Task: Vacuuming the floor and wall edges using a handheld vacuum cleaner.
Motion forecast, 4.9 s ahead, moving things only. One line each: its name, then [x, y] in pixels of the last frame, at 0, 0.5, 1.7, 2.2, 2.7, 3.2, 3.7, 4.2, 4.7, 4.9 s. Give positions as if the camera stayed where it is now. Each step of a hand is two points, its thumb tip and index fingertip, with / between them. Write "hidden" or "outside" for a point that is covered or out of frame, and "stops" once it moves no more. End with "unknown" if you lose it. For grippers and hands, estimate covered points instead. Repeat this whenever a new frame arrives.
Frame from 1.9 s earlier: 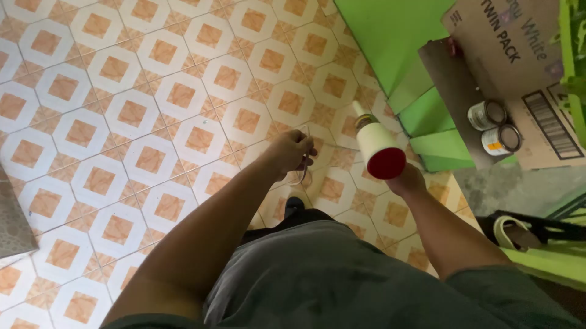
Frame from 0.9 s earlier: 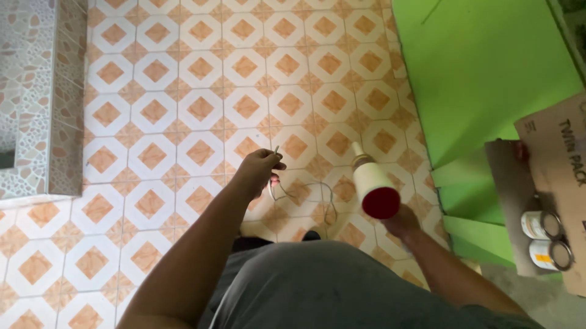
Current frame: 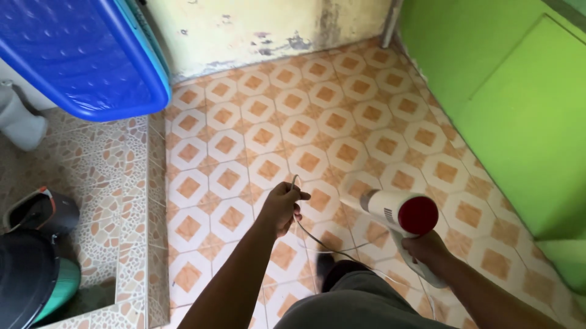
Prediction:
white handheld vacuum cleaner with red cap: [394, 209] [321, 117] [267, 32] [271, 19] [276, 26] [263, 23] [247, 46] [288, 126] [403, 207] [448, 234]
grey power cord with plug: [316, 239] [255, 136] [216, 74] [237, 34] [257, 24] [252, 34] [266, 87] [491, 286] stops
left hand: [298, 192]/[299, 192] [236, 97]/[240, 98] [211, 64]/[213, 72] [229, 41]/[231, 48] [255, 18]/[258, 26] [245, 37]/[249, 35] [236, 68]/[242, 73] [277, 147]/[279, 157] [376, 235]/[375, 240] [418, 260]/[415, 257]
right hand: [403, 243]/[408, 245] [328, 138]/[333, 140] [264, 47]/[272, 46] [268, 27]/[275, 35] [276, 34]/[282, 36] [257, 36]/[264, 36] [225, 57]/[233, 57] [253, 146]/[266, 149] [363, 237]/[362, 237] [431, 300]/[433, 302]

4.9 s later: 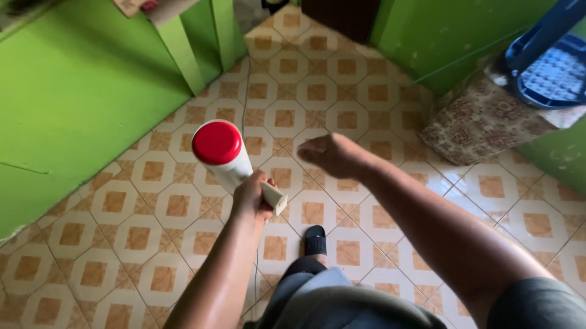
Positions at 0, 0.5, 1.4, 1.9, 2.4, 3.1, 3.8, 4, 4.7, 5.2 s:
white handheld vacuum cleaner with red cap: [226, 158] [251, 94] [275, 45] [264, 24] [255, 17] outside outside [232, 4] [244, 11] [244, 14]
grey power cord with plug: [245, 114] [245, 114] [245, 114] [245, 114] [245, 114] [245, 114] [238, 86] [236, 78] [231, 67] [227, 65]
left hand: [265, 175]/[262, 178] [281, 106]/[276, 111] [294, 38]/[291, 43] [283, 20]/[283, 26] [273, 7]/[273, 14] outside outside outside outside/[258, 2] outside/[260, 2]
right hand: [300, 157]/[298, 154] [342, 48]/[338, 52] outside outside outside [233, 7]/[233, 12] [240, 54]/[241, 59] [227, 41]/[224, 43] [213, 11]/[211, 14] [208, 9]/[209, 13]

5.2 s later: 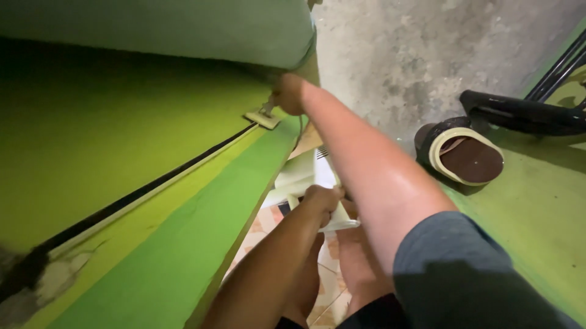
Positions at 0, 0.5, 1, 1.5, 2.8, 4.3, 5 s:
white handheld vacuum cleaner with red cap: [304, 173] [303, 172] [303, 171] [305, 170] [305, 213] outside outside
grey power cord with plug: [269, 107] [271, 109] [270, 107] [270, 109] [192, 115] [192, 115] outside
left hand: [344, 187]/[340, 198] [340, 189]/[340, 193] [342, 187]/[340, 194] [343, 192]/[341, 198] [318, 249]/[313, 253] outside outside
right hand: [281, 95]/[281, 96] [268, 101]/[274, 103] [268, 99]/[276, 103] [265, 104]/[274, 106] [369, 246]/[370, 233] outside outside

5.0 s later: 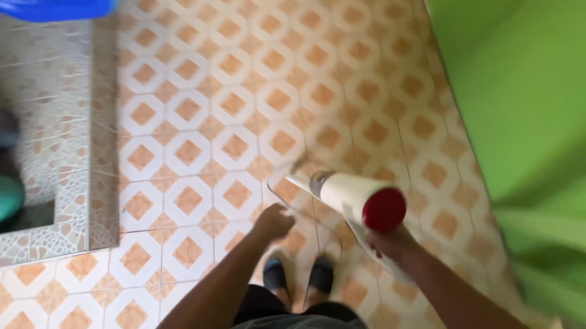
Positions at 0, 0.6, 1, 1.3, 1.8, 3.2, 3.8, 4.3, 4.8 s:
white handheld vacuum cleaner with red cap: [357, 198] [258, 63] outside outside outside outside outside outside outside
grey power cord with plug: [291, 207] [264, 142] [207, 43] [218, 14] outside outside outside outside outside
left hand: [292, 218]/[283, 208] [165, 130]/[169, 132] [119, 41]/[130, 47] outside outside outside outside outside outside
right hand: [367, 247]/[364, 240] [264, 103]/[270, 101] [215, 21]/[225, 21] outside outside outside outside outside outside

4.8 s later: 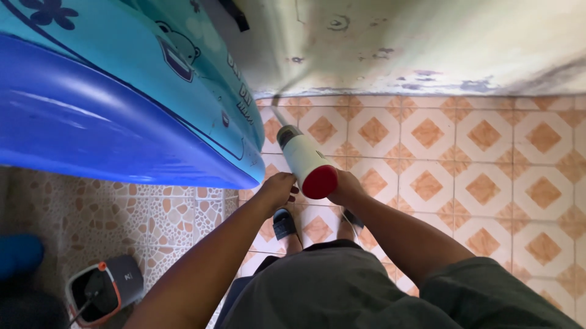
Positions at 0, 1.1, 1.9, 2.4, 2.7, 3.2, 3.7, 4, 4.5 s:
white handheld vacuum cleaner with red cap: [306, 162] [314, 144] [365, 158] [432, 179] [464, 178] [470, 169] [411, 188] [356, 193] [293, 185]
grey power cord with plug: [348, 224] [347, 195] [368, 210] [396, 218] [414, 212] [422, 201] [406, 303] [369, 288] [271, 247]
left hand: [293, 176]/[297, 180] [305, 183]/[300, 181] [336, 172]/[328, 170] [383, 170]/[372, 164] [401, 173]/[389, 165] [358, 176]/[351, 170] [313, 194]/[310, 187] [277, 209]/[277, 202] [255, 216]/[254, 207]
right hand: [323, 186]/[325, 178] [334, 162]/[334, 153] [386, 183]/[389, 176] [448, 209]/[452, 206] [471, 210]/[477, 211] [471, 200]/[475, 204] [414, 218]/[423, 217] [362, 225]/[368, 219] [306, 211]/[311, 207]

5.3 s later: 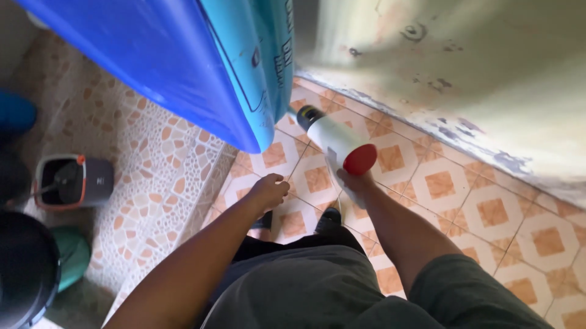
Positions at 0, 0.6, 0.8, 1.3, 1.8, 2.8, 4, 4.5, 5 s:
white handheld vacuum cleaner with red cap: [337, 143] [340, 166] [332, 190] [321, 211] [363, 158] [347, 215] [384, 162] [362, 219] [341, 279]
grey power cord with plug: [325, 213] [300, 245] [287, 262] [273, 284] [314, 257] [320, 254] [337, 260] [313, 281] [291, 323]
left hand: [287, 186]/[282, 179] [268, 216]/[264, 210] [265, 222]/[262, 216] [251, 242]/[250, 234] [274, 232]/[271, 226] [276, 231]/[275, 232] [273, 240]/[270, 236] [265, 264]/[266, 256] [260, 294]/[261, 285]
right hand: [338, 172]/[345, 157] [344, 199]/[345, 196] [339, 225]/[339, 220] [334, 246]/[338, 232] [371, 186]/[374, 165] [369, 241]/[365, 223] [394, 187]/[401, 167] [379, 250]/[375, 226] [364, 310]/[364, 293]

